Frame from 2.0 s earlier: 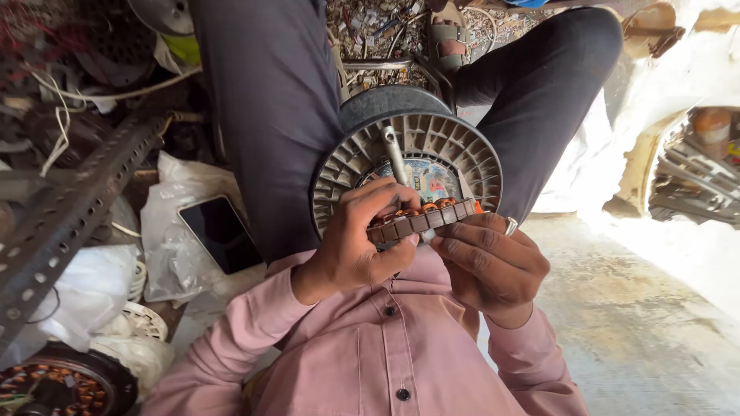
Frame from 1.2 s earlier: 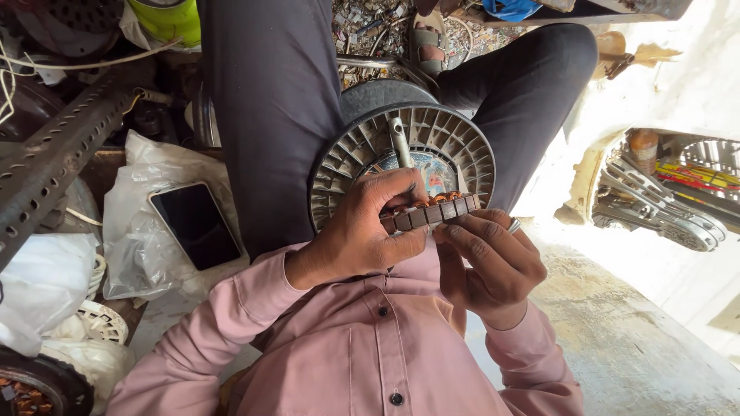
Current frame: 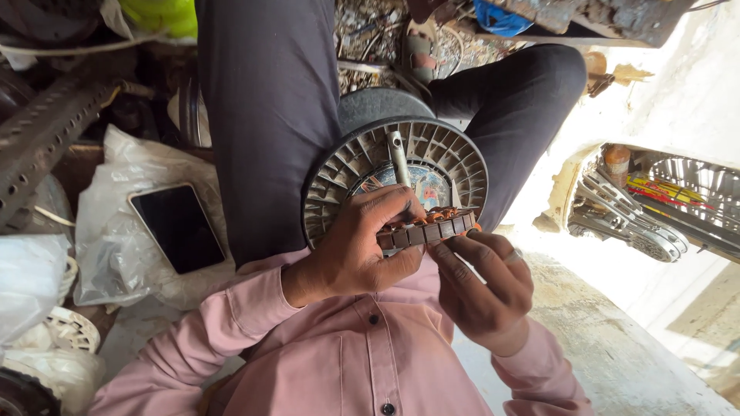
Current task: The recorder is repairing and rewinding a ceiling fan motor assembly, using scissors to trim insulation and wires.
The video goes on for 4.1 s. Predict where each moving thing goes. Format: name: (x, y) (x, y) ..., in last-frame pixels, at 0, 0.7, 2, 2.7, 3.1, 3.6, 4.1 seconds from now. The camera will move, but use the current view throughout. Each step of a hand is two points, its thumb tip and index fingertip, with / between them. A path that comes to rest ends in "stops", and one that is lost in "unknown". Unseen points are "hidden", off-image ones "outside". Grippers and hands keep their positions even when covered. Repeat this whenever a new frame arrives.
copper-wound fan stator with shaft: (424, 229) (433, 251) (413, 239) (419, 222) stops
small white insulation piece: hidden hidden hidden hidden hidden (428, 320) (450, 313)
left hand: (416, 245)/(419, 223) (436, 255)/(419, 215) (410, 257)/(403, 232) (364, 285)/(378, 265) (383, 301)/(406, 273) (435, 331)/(433, 304) (450, 324)/(443, 314)
right hand: (442, 249)/(437, 237) (453, 246)/(480, 224) (419, 249)/(422, 255) (445, 300)/(451, 295) (395, 310)/(406, 310) (430, 317)/(436, 308) (441, 310)/(444, 301)

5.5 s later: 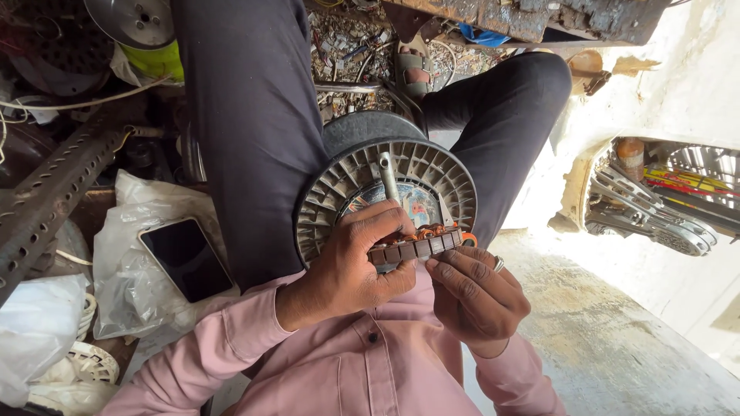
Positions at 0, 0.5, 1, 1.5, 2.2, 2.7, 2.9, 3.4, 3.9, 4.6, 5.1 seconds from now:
copper-wound fan stator with shaft: (414, 245) (416, 244) (418, 243) (417, 247) (419, 244) (417, 236) (422, 240) (422, 247) (430, 258) stops
orange-handled scissors: (465, 236) (465, 236) (465, 236) (465, 236) (465, 236) (465, 236) (465, 236) (465, 236) (460, 243) (476, 236) (466, 272)
left hand: (405, 259)/(405, 239) (410, 259)/(407, 239) (409, 258)/(406, 236) (404, 263)/(402, 237) (420, 237)/(403, 223) (416, 235)/(399, 226) (421, 250)/(416, 218) (423, 269)/(420, 243) (401, 30)/(393, 25) outside (464, 321)/(456, 318)
right hand: (431, 258)/(435, 258) (428, 254)/(432, 254) (429, 254)/(428, 250) (427, 256)/(428, 251) (441, 264)/(465, 257) (432, 249)/(469, 246) (411, 272)/(439, 270) (421, 256)/(433, 259) (463, 263)/(480, 230) (482, 261)/(500, 234) (449, 305)/(477, 276)

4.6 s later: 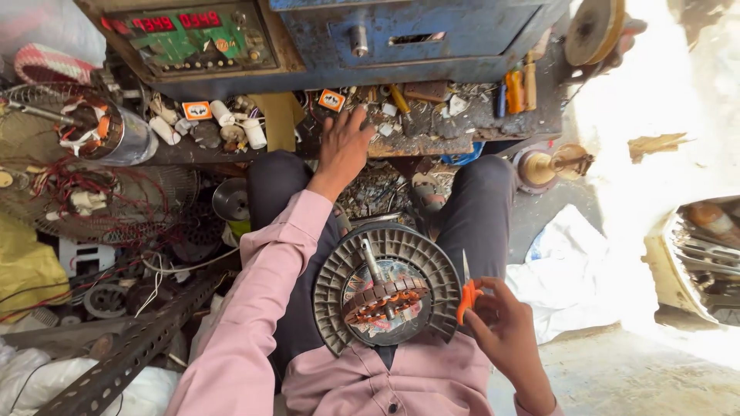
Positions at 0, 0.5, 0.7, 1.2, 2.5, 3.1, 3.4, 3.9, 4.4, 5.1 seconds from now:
orange-handled scissors: (467, 294) (439, 316) (425, 327) (427, 330) (440, 355) (438, 360) (438, 363) (447, 354) (434, 299) (433, 295)
small white insulation piece: hidden hidden (387, 342) (398, 342) (390, 354) (391, 354) (392, 356) (396, 364) (381, 354) (415, 322)
left hand: (362, 138)/(370, 132) (378, 320)/(379, 322) (381, 351)/(380, 348) (387, 355)/(386, 358) (383, 357)/(387, 362) (388, 360)/(392, 364) (390, 364)/(392, 366) (391, 361)/(393, 366) (378, 354)/(374, 351) (388, 332)/(390, 309)
right hand: (467, 311)/(475, 282) (412, 339)/(428, 307) (395, 347)/(413, 325) (404, 356)/(415, 335) (446, 386)/(438, 354) (446, 398)/(429, 365) (435, 402)/(429, 365) (451, 382)/(448, 385) (436, 325)/(435, 299) (424, 316)/(430, 318)

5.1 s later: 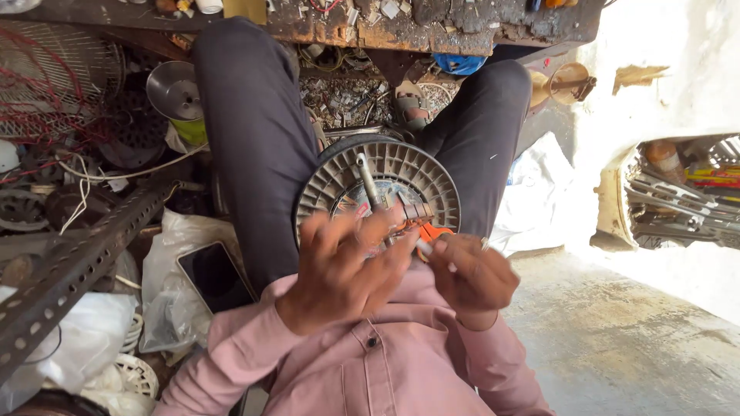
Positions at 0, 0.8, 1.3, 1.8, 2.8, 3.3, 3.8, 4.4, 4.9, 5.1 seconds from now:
copper-wound fan stator with shaft: (395, 221) (391, 232) (388, 230) (391, 236) (389, 239) (391, 240) (391, 239) (391, 238) (378, 237) (379, 237)
small white insulation piece: (423, 246) (395, 239) (391, 239) (394, 246) (392, 257) stops
left hand: (404, 254)/(413, 228) (387, 245)/(387, 249) (383, 255)/(387, 241) (379, 260)/(388, 247) (373, 266)/(386, 251) (374, 267)/(384, 251) (374, 269)/(384, 252) (375, 265)/(384, 250) (373, 247)/(344, 184) (375, 247)/(351, 185)
right hand: (432, 240)/(441, 242) (402, 241)/(403, 237) (403, 241)/(400, 233) (406, 240)/(405, 239) (407, 249)/(396, 244) (407, 248)/(399, 244) (415, 247)/(404, 244) (412, 246)/(402, 242) (409, 246)/(400, 240) (404, 245)/(394, 239)

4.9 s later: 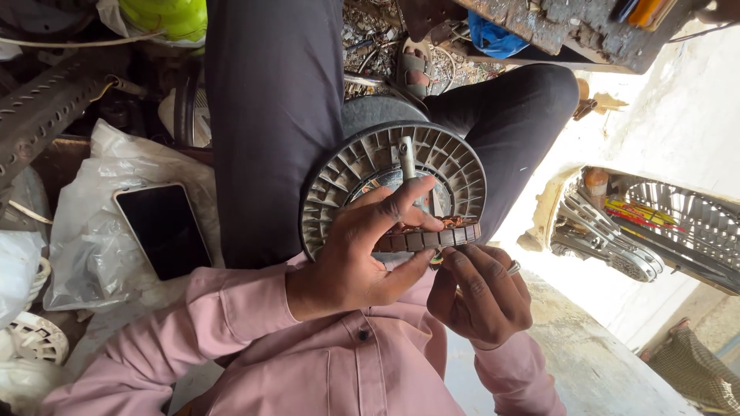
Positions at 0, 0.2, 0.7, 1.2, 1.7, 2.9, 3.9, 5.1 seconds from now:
copper-wound fan stator with shaft: (425, 236) (427, 236) (429, 235) (429, 226) (429, 224) (429, 223) (426, 237) (440, 241)
orange-handled scissors: (437, 206) (437, 206) (437, 206) (437, 206) (437, 206) (437, 206) (437, 206) (445, 240)
left hand: (429, 253)/(430, 174) (432, 254)/(440, 179) (434, 251)/(453, 182) (427, 236)/(454, 179) (432, 242)/(439, 166) (426, 229)/(441, 179) (417, 259)/(434, 221) outside
right hand: (457, 254)/(455, 248) (453, 252)/(450, 246) (447, 256)/(446, 242) (451, 246)/(448, 228) (447, 235)/(477, 211) (422, 249)/(448, 240) (428, 244)/(473, 264) (434, 258)/(464, 220)

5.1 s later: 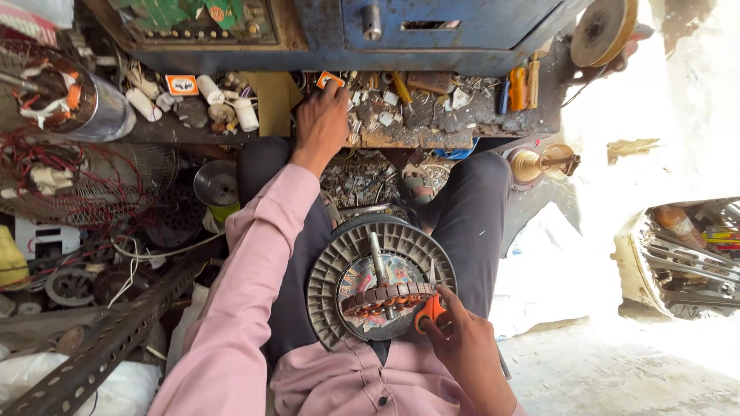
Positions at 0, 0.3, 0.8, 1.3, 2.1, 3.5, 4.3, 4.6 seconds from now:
orange-handled scissors: (432, 305) (431, 304) (442, 301) (467, 307) (432, 313) (421, 360) stops
small white insulation piece: hidden hidden (354, 124) (420, 335) (408, 368) (395, 357) (386, 355) (386, 349)
left hand: (338, 107)/(340, 95) (347, 110)/(343, 105) (356, 127)/(349, 129) (417, 342)/(422, 337) (409, 391)/(409, 382) (394, 365)/(395, 362) (382, 363)/(385, 365) (387, 361)/(387, 368)
right hand: (422, 323)/(438, 282) (421, 324)/(435, 287) (450, 320)/(449, 282) (438, 344)/(458, 304) (411, 357)/(439, 322) outside/(412, 376) (426, 411)/(419, 378) (422, 410)/(433, 395)

